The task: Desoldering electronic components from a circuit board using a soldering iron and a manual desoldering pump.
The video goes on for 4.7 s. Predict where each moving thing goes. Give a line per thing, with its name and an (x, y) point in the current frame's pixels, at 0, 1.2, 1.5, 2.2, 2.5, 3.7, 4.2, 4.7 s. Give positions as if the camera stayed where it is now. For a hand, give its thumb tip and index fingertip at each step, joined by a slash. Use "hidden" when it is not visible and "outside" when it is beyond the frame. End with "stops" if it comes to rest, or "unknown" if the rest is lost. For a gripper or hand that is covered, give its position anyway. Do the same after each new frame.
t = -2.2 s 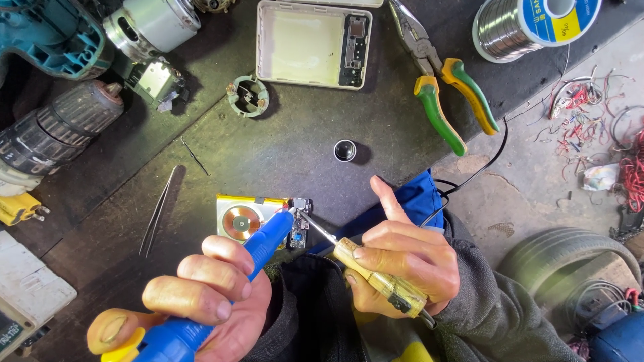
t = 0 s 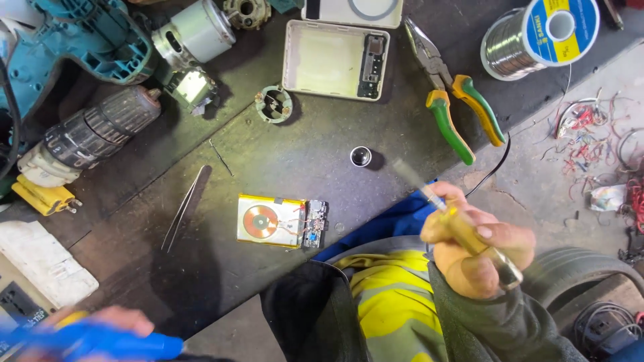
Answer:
soldering iron with yellowish handle: (458, 223) (380, 148) (356, 149) (391, 171) (385, 177) hidden hidden hidden
blue and yellow desoldering pump: (70, 342) (189, 252) stops
circuit board with attached battery and copper coil: (282, 221) (289, 222) (291, 222) (290, 210) (288, 220) (281, 189) (296, 184) (291, 186)
small dark cylindrical magnifying loupe: (360, 157) (360, 157) (360, 157) (362, 189) (358, 200) hidden hidden hidden
left hand: (123, 317)/(108, 295) (312, 248)/(289, 192) (314, 253)/(294, 194) (325, 238)/(287, 173) (318, 238)/(285, 194) (280, 184)/(296, 197) (274, 182)/(300, 198) (291, 186)/(301, 192)
right hand: (473, 245)/(438, 235) (337, 171)/(364, 163) (333, 162)/(345, 165) (345, 201)/(380, 198) (340, 212)/(374, 208) unknown

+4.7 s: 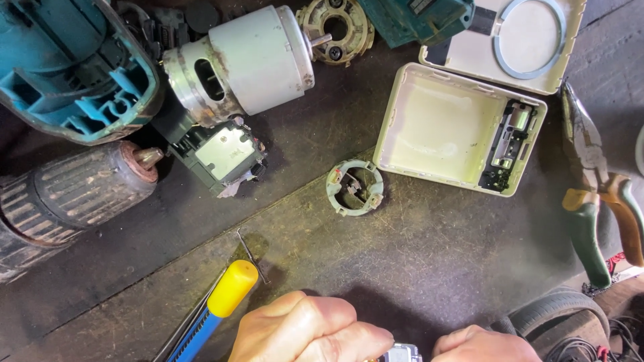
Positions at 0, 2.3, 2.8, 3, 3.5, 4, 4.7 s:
soldering iron with yellowish handle: hidden (542, 296) outside outside outside outside outside
circuit board with attached battery and copper coil: (395, 355) outside outside stops
small dark cylindrical magnifying loupe: hidden (478, 293) (480, 310) stops
left hand: (384, 340)/(386, 334) outside/(374, 342) outside/(369, 339) outside/(366, 338) outside/(368, 346) outside/(372, 346) outside/(372, 345)
right hand: outside (450, 293)/(510, 343) outside outside outside outside outside

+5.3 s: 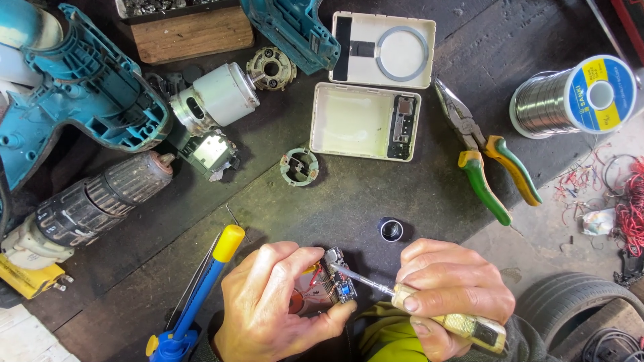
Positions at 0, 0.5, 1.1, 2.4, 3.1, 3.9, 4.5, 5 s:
soldering iron with yellowish handle: (415, 302) (416, 302) (415, 301) (417, 301) (436, 234) (343, 297) (446, 307) (441, 309)
circuit board with attached battery and copper coil: (320, 283) (321, 282) (320, 282) (322, 283) (309, 294) (288, 277) (291, 259) (291, 260)
left hand: (360, 301)/(318, 254) (360, 300)/(317, 254) (361, 299)/(318, 253) (362, 298)/(320, 253) (359, 325)/(316, 255) (303, 259)/(307, 249) (283, 243)/(313, 250) (286, 240)/(308, 253)
right hand: (417, 318)/(407, 305) (418, 321)/(409, 306) (417, 318)/(409, 305) (421, 318)/(412, 307) (382, 244)/(421, 242) (336, 300)/(349, 314) (425, 307)/(435, 289) (414, 307)/(409, 322)

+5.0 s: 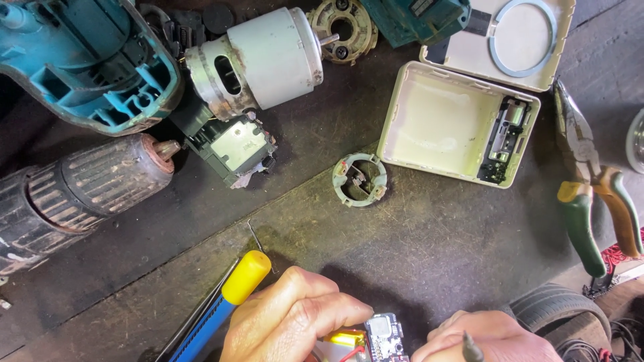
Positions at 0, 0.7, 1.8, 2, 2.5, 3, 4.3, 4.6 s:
soldering iron with yellowish handle: (472, 351) (474, 355) hidden hidden hidden hidden hidden (571, 343)
circuit board with attached battery and copper coil: (360, 345) (360, 342) (369, 335) (368, 334) (365, 334) (365, 332) (368, 331) (363, 341)
left hand: (366, 324)/(373, 321) (371, 326)/(373, 318) (361, 306)/(377, 321) (363, 308)/(377, 321) (363, 307)/(373, 321) (362, 310)/(371, 317) (368, 311)/(373, 313) (384, 322)/(373, 311)
right hand: (439, 344)/(432, 360) (452, 357)/outside (464, 342)/(445, 351) (466, 356)/(446, 359) (467, 360)/(447, 361) (507, 357)/(457, 358) outside/(457, 361) (488, 346)/(484, 327)

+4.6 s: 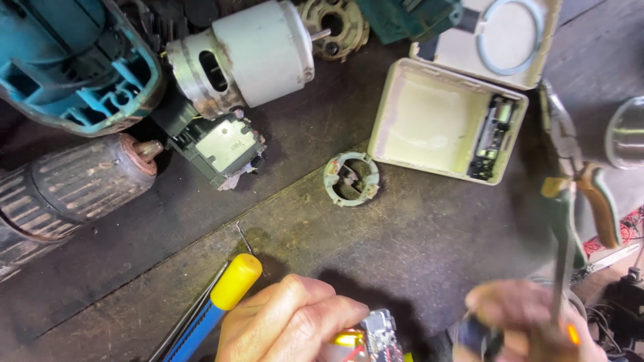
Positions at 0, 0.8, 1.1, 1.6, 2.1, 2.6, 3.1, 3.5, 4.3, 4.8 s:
soldering iron with yellowish handle: (556, 332) outside outside outside outside outside outside outside stops
circuit board with attached battery and copper coil: (359, 341) outside outside (373, 361) (376, 361) outside stops
small dark cylindrical magnifying loupe: (479, 335) (479, 289) stops
left hand: (380, 321)/(368, 310) outside/(380, 318) outside/(372, 315) outside/(373, 314) outside/(375, 314) outside/(376, 317) outside/(375, 317) outside/(376, 317) outside/(376, 317) outside/(377, 317)
right hand: (478, 338)/(474, 319) outside outside outside outside outside outside outside outside outside

